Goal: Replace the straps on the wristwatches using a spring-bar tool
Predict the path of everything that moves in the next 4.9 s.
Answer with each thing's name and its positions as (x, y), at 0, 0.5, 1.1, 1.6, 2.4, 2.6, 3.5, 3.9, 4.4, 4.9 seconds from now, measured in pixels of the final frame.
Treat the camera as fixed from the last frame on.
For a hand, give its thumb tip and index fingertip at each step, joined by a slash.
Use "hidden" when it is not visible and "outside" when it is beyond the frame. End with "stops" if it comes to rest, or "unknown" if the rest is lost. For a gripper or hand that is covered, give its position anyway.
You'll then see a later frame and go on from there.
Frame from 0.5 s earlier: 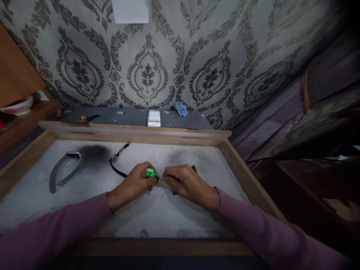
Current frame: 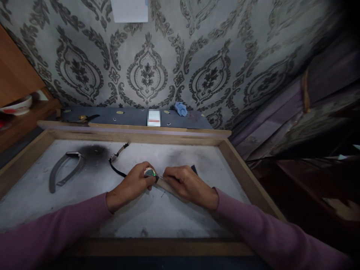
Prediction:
thin metal spring-bar tool: (161, 177) (167, 169) (161, 168) stops
right hand: (166, 178)/(171, 186) (170, 170)/(162, 169) (160, 177)/(155, 179) (159, 178)/(154, 181) stops

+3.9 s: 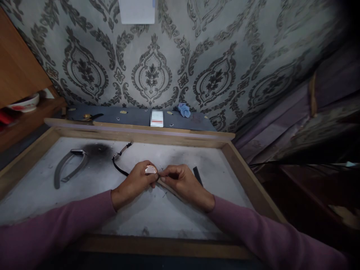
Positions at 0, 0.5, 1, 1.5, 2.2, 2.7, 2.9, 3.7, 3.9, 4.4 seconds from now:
left hand: (160, 176)/(158, 174) (158, 177)/(158, 175) (159, 177)/(159, 176) (158, 176)/(158, 175) (160, 179)/(158, 176) (162, 181)/(157, 178) (162, 180)/(157, 178) (162, 174)/(154, 182) (162, 170)/(154, 177) (164, 169)/(155, 177)

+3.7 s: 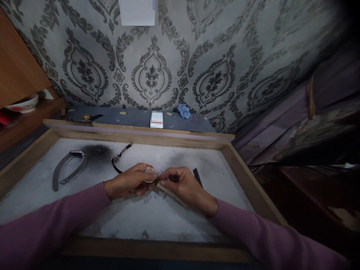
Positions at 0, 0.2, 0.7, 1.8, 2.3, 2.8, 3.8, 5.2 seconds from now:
thin metal spring-bar tool: (161, 172) (163, 171) (162, 172) (164, 170) (164, 169) (182, 161) (177, 159) (177, 159)
flat black blade: (197, 177) (197, 177) (197, 177) (197, 177) (197, 177) (197, 177) (198, 181) (163, 173)
left hand: (161, 176)/(154, 184) (162, 172)/(154, 179) (164, 170)/(155, 179) (160, 181)/(157, 179) (157, 181)/(154, 182) (158, 180)/(153, 180) (159, 180)/(153, 180) (154, 177)/(151, 176)
right hand: (159, 183)/(158, 184) (160, 182)/(159, 184) (161, 183)/(159, 185) (160, 182)/(159, 185) (159, 181)/(159, 181) (189, 170)/(184, 165) (204, 186)/(203, 185) (167, 175)/(159, 172)

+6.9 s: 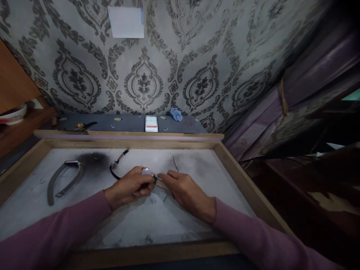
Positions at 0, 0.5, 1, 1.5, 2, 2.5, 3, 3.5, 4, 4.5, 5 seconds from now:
flat black blade: (160, 178) (164, 172) (169, 172) (164, 176) (164, 176) (166, 176) (168, 175) (171, 169) (170, 173) (172, 177) (174, 177)
left hand: (156, 182)/(151, 182) (156, 177)/(150, 178) (156, 177)/(152, 177) (157, 179)/(151, 179) (157, 179)/(152, 181) (158, 180)/(153, 181) (158, 179)/(153, 179) (159, 177)/(154, 178) (159, 177)/(155, 179) (163, 179)/(157, 178) (164, 175)/(158, 179)
right hand: (170, 182)/(160, 185) (167, 174)/(159, 176) (168, 175)/(166, 175) (168, 175)/(161, 178) (168, 175)/(160, 179) (169, 175)/(162, 179) (167, 177)/(163, 181) (171, 169)/(169, 173) (164, 182)/(162, 169) (157, 181)/(164, 183) (160, 180)/(165, 186)

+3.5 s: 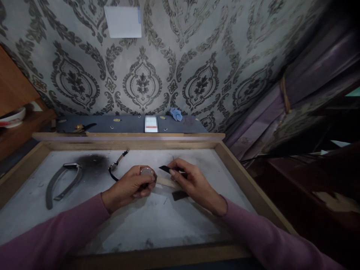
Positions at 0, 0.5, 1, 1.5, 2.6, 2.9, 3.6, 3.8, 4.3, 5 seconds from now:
flat black blade: (170, 171) (169, 175) (172, 179) (173, 178) (168, 170) (161, 174) (161, 175) (161, 175) (161, 177) (162, 170)
right hand: (170, 171)/(169, 174) (163, 184)/(162, 171) (156, 183)/(164, 185) (159, 182)/(165, 188) (169, 174)/(163, 176) (169, 178)/(161, 176) (169, 178)/(161, 179) (168, 178)/(163, 181) (169, 180)/(164, 185) (170, 176)/(163, 176)

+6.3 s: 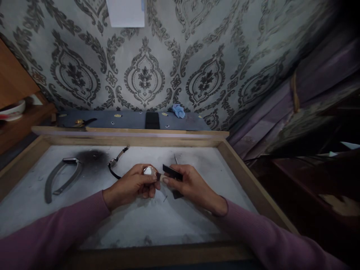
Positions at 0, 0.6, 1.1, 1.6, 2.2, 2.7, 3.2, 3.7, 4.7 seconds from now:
rose-gold wristwatch with beige-lined strap: (150, 173) (150, 175) (153, 165) (153, 157) (153, 165) (152, 177) (156, 189) (151, 183) (151, 183)
flat black blade: (173, 173) (175, 170) (177, 167) (187, 161) (196, 171) (204, 175) stops
short dark brown strap piece: (178, 194) (178, 194) (178, 194) (178, 194) (178, 194) (182, 189) (182, 188) (180, 187) (184, 186)
left hand: (162, 177)/(157, 178) (160, 179)/(157, 184) (162, 172)/(156, 171) (162, 162)/(160, 160) (160, 172)/(155, 170) (157, 182)/(155, 183) (160, 193)/(154, 198) (150, 185)/(145, 188) (158, 206)/(164, 204)
right hand: (163, 181)/(170, 184) (163, 179)/(168, 181) (166, 174)/(170, 176) (188, 164)/(185, 170) (196, 179)/(192, 173) (184, 189)/(186, 192) (183, 195)/(187, 191) (179, 189)/(177, 187) (180, 184)/(181, 183)

